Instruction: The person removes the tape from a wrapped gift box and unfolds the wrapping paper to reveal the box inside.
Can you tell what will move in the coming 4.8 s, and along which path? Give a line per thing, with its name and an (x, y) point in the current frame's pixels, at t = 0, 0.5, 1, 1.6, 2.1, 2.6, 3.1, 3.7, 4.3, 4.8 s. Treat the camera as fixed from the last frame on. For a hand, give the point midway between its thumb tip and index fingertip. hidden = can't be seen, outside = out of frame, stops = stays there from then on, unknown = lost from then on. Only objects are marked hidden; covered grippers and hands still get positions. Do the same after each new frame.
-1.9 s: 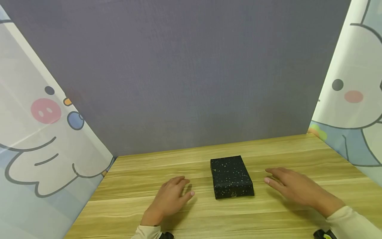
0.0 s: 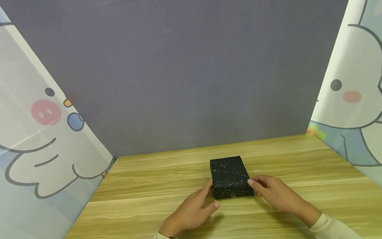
gift box in black speckled wrapping paper: (230, 178) (232, 178) (231, 178) (226, 176) (222, 174) (221, 175) (222, 178) (225, 180) (231, 182) (234, 187)
left hand: (216, 193) (217, 193) (218, 193) (210, 186) (204, 181) (205, 180) (205, 180) (211, 182) (215, 189) (218, 190)
right hand: (251, 187) (253, 191) (253, 188) (247, 190) (244, 191) (244, 194) (245, 194) (251, 190) (254, 172) (251, 171)

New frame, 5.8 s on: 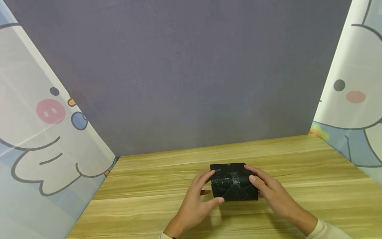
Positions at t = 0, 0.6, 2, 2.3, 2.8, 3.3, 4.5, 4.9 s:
left hand: (220, 188) (221, 194) (222, 198) (222, 199) (222, 200) (223, 195) (222, 184) (223, 183)
right hand: (250, 173) (247, 180) (246, 185) (245, 186) (242, 186) stops

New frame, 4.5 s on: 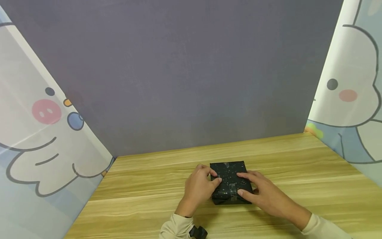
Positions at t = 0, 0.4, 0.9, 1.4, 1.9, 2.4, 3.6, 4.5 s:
left hand: (220, 182) (220, 182) (219, 182) (218, 182) (217, 183) (215, 181) (215, 181) (209, 179)

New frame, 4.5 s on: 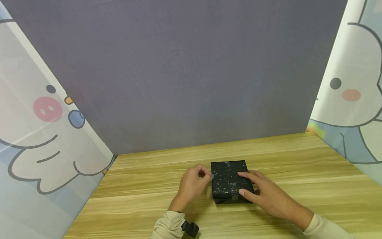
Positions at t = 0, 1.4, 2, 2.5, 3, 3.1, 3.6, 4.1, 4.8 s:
strip of clear tape: (227, 164) (227, 164) (223, 163) (219, 166) (220, 171) (220, 171) (221, 173) (221, 174) hidden
strip of clear tape: (212, 176) (209, 181) (212, 183) (222, 189) (235, 192) (235, 192) (238, 193) stops
left hand: (210, 178) (208, 185) (213, 176) (215, 184) (221, 187) (221, 187) (222, 184) (223, 184) (223, 179)
right hand: (241, 185) (241, 184) (246, 179) (254, 175) (252, 176) (252, 176) (251, 178) (250, 178) (247, 181)

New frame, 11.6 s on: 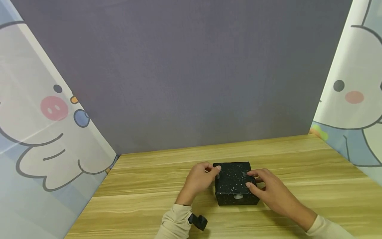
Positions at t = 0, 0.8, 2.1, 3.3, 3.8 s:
strip of clear tape: (217, 175) (215, 176) (213, 178) (202, 182) (199, 181)
left hand: (219, 175) (214, 177) (208, 176) (199, 179) (197, 177)

